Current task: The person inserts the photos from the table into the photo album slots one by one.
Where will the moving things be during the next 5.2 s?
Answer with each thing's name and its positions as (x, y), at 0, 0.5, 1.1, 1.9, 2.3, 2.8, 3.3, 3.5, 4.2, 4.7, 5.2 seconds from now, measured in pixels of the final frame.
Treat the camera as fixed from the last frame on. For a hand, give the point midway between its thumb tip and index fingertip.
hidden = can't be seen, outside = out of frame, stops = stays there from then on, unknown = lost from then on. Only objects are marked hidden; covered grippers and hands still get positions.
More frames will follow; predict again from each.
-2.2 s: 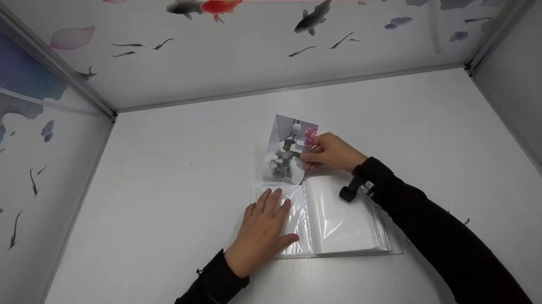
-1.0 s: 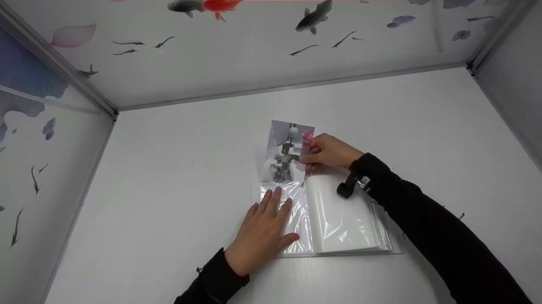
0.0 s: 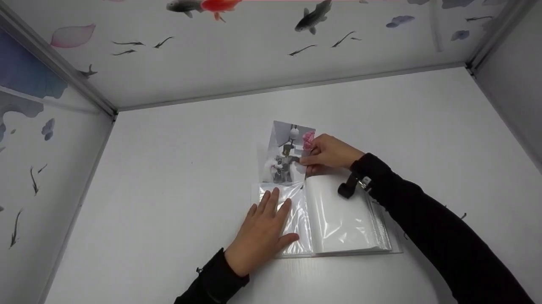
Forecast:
photo print with pink flower: (289, 153) (288, 153) (289, 153) (287, 156) (286, 158) (284, 160) (281, 164) (280, 166) (281, 172) (282, 179) (283, 182)
left hand: (297, 219) (297, 219) (297, 220) (297, 220) (297, 220) (298, 224) (300, 240) (299, 240) (299, 240) (299, 241) (294, 246)
right hand: (307, 165) (307, 165) (307, 165) (306, 165) (306, 166) (302, 160) (300, 158) (299, 161) (298, 153) stops

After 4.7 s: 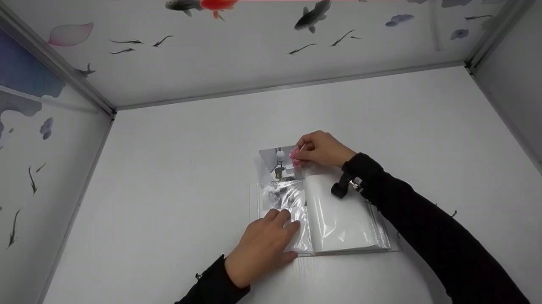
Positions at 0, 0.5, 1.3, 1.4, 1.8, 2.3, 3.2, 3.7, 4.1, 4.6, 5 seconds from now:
photo print with pink flower: (281, 178) (282, 181) (282, 191) (282, 192) (282, 197) (282, 201) (282, 209) (283, 212) stops
right hand: (298, 156) (298, 154) (298, 163) (298, 164) (298, 168) (299, 172) (299, 177) (298, 181) (298, 182) (298, 182) (309, 172)

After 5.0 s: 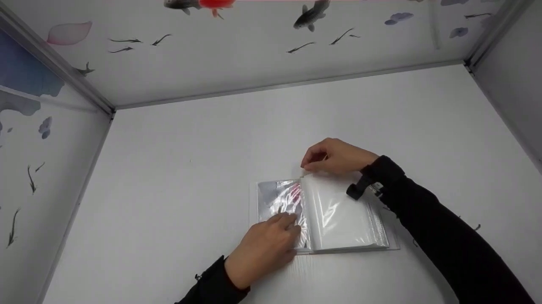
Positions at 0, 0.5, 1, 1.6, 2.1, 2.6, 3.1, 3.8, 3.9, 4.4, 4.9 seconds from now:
photo print with pink flower: (282, 213) (275, 208) (265, 205) (265, 204) (265, 204) (265, 204) (265, 204) (265, 204) (266, 205) (266, 203) (269, 199)
white photo album with clear sleeves: (318, 213) (311, 209) (300, 204) stops
left hand: (295, 239) (288, 234) (279, 230) (253, 190) (249, 186) (250, 185) (249, 185) (248, 184) (248, 183) (244, 189) (251, 180)
right hand: (308, 170) (330, 169) (338, 182) (336, 189) (339, 191) (341, 192) (340, 194) (341, 195) (341, 194) (339, 187) (348, 183)

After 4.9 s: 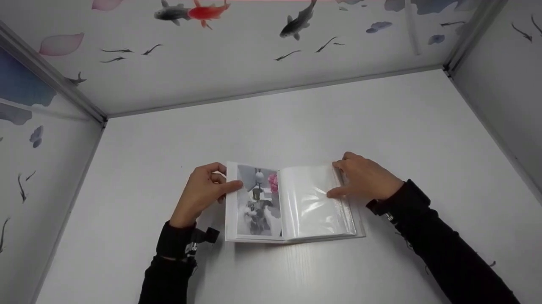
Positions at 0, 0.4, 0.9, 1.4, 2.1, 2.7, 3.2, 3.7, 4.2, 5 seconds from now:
photo print with pink flower: (258, 201) (253, 198) (248, 196) (255, 194) hidden hidden hidden hidden hidden hidden
white photo album with clear sleeves: (292, 203) (285, 201) (282, 200) (290, 199) (303, 199) (304, 199) (306, 199) (309, 198) (305, 199) (293, 202)
left hand: (241, 183) (236, 177) (236, 171) (252, 167) (296, 200) (299, 201) (302, 199) (307, 198) (284, 193) (274, 202)
right hand: (335, 184) (345, 196) (337, 194) (336, 194) (338, 195) (342, 197) (342, 199) (341, 197) (340, 197) (326, 199)

